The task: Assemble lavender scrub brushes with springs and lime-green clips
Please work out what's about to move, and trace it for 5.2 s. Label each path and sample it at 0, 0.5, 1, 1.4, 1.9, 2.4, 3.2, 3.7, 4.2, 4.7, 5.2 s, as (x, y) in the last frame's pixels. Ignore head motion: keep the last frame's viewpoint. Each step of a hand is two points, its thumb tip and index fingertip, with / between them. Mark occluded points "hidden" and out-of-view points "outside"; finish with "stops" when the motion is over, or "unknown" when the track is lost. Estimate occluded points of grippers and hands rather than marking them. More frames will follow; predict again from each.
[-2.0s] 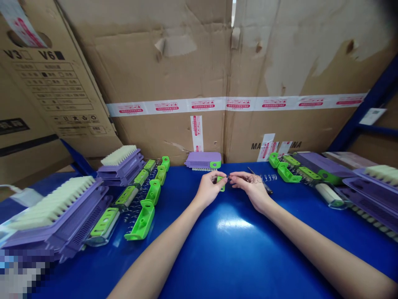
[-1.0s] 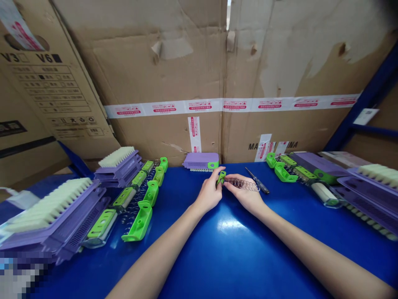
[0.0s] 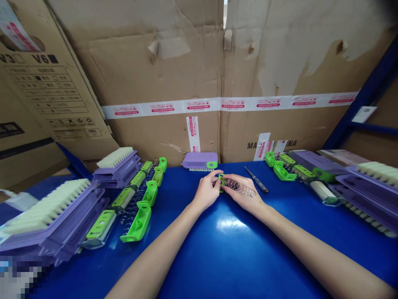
metal coil spring: (239, 188) (239, 184) (240, 186) (242, 184) (244, 179) (240, 177) (238, 178) (239, 170) stops
left hand: (221, 181)/(225, 171) (222, 183)/(226, 172) (221, 184)/(226, 174) (222, 189)/(227, 174) (225, 184)/(226, 175) (223, 184)/(226, 175) (224, 185)/(227, 177) stops

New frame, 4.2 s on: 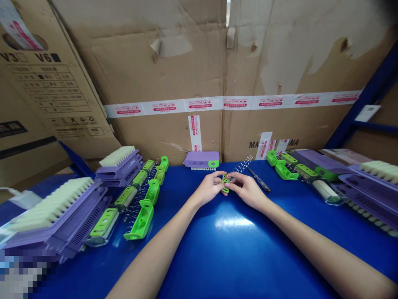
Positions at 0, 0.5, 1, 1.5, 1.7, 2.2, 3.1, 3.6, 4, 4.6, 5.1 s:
small lime-green slotted clip: (226, 184) (226, 184) (226, 184) (226, 185) (226, 185) (226, 186) (226, 185) (227, 184) (226, 182) (226, 179) (211, 169)
metal coil spring: (240, 168) (238, 167) (238, 169) (238, 168) (239, 169) (240, 177) (237, 180) (238, 170) (229, 174) (235, 183) (208, 165)
left hand: (228, 185)/(228, 174) (229, 186)/(228, 175) (226, 186)/(229, 175) (226, 186)/(229, 175) (226, 187)/(229, 175) (225, 188)/(230, 175) (227, 191)/(231, 175) (229, 189)/(230, 173) (230, 186)/(229, 170) (231, 184)/(227, 171) (216, 173)/(207, 165)

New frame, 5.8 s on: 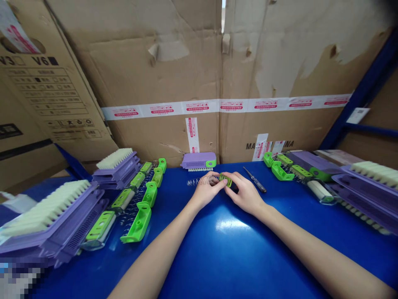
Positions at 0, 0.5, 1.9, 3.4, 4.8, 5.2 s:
small lime-green slotted clip: (226, 179) (228, 181) (212, 179) stops
metal coil spring: (203, 181) (214, 175) (198, 165) (197, 170) (209, 176) (210, 176)
lavender scrub brush body: (199, 160) (199, 160) (199, 160) (211, 165) (215, 165) (218, 165)
left hand: (227, 181)/(223, 177) (222, 176)/(221, 176) (207, 167)/(193, 158) (202, 167)/(203, 172) (214, 175)/(214, 170) (215, 176)/(215, 170)
right hand: (226, 186)/(221, 174) (225, 184)/(224, 177) (225, 188)/(220, 181) stops

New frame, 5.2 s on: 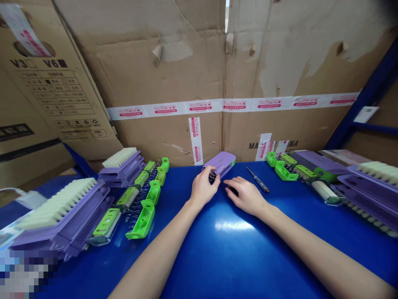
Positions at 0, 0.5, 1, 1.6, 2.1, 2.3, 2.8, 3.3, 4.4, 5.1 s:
small lime-green slotted clip: (215, 178) (215, 178) (215, 178) (215, 178) (215, 178) (215, 178) (215, 178) (215, 178) (219, 188) (223, 183)
lavender scrub brush body: (220, 164) (220, 164) (221, 165) (221, 165) (221, 165) (223, 165) (224, 165) (229, 164) (233, 165) (228, 165)
left hand: (218, 176)/(217, 169) (219, 176)/(219, 169) (213, 172)/(213, 169) (198, 174)/(202, 168) (197, 177)/(198, 176) (206, 175)/(206, 168) (205, 176)/(211, 165) (219, 183)/(230, 173) (221, 193)/(217, 178) (235, 197)/(230, 197)
right hand: (227, 188)/(222, 183) (227, 189)/(222, 186) (227, 190)/(222, 186) (227, 190)/(222, 186) (227, 190)/(221, 186) (227, 189)/(222, 186) (231, 183)/(228, 169) (226, 179)/(224, 177) (234, 176)/(232, 180) (234, 179)/(229, 179)

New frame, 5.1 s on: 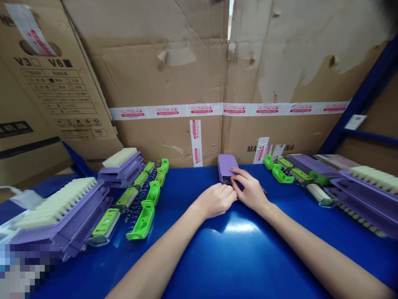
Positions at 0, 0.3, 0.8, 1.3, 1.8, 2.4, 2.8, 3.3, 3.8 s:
left hand: (235, 198)/(230, 198) (235, 199)/(233, 197) (223, 185)/(215, 175) (225, 188)/(222, 176) (224, 186)/(229, 178) (222, 184)/(228, 176) (218, 182)/(223, 173) (219, 182)/(223, 176) (217, 180)/(215, 179)
right hand: (234, 180)/(229, 181) (236, 176)/(230, 176) (235, 178)/(229, 173) (234, 178)/(227, 175) (234, 178)/(227, 175) (234, 177)/(227, 174) (234, 177)/(228, 173) (233, 180)/(227, 175) (235, 176)/(232, 169)

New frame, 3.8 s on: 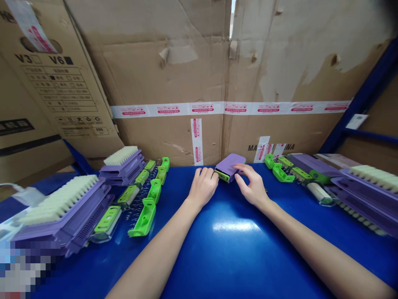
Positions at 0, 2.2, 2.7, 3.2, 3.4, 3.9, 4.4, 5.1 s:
white lint roller with clear cover: (320, 194) (318, 197) (318, 196) (314, 197) (304, 201) (294, 201) (286, 200) (267, 195)
right hand: (236, 175)/(232, 167) (296, 170)/(307, 175) (298, 173)/(309, 175) (303, 180)/(303, 178) (296, 186)/(290, 182) (283, 185)/(292, 185) (277, 187)/(280, 181) (258, 185)/(259, 180)

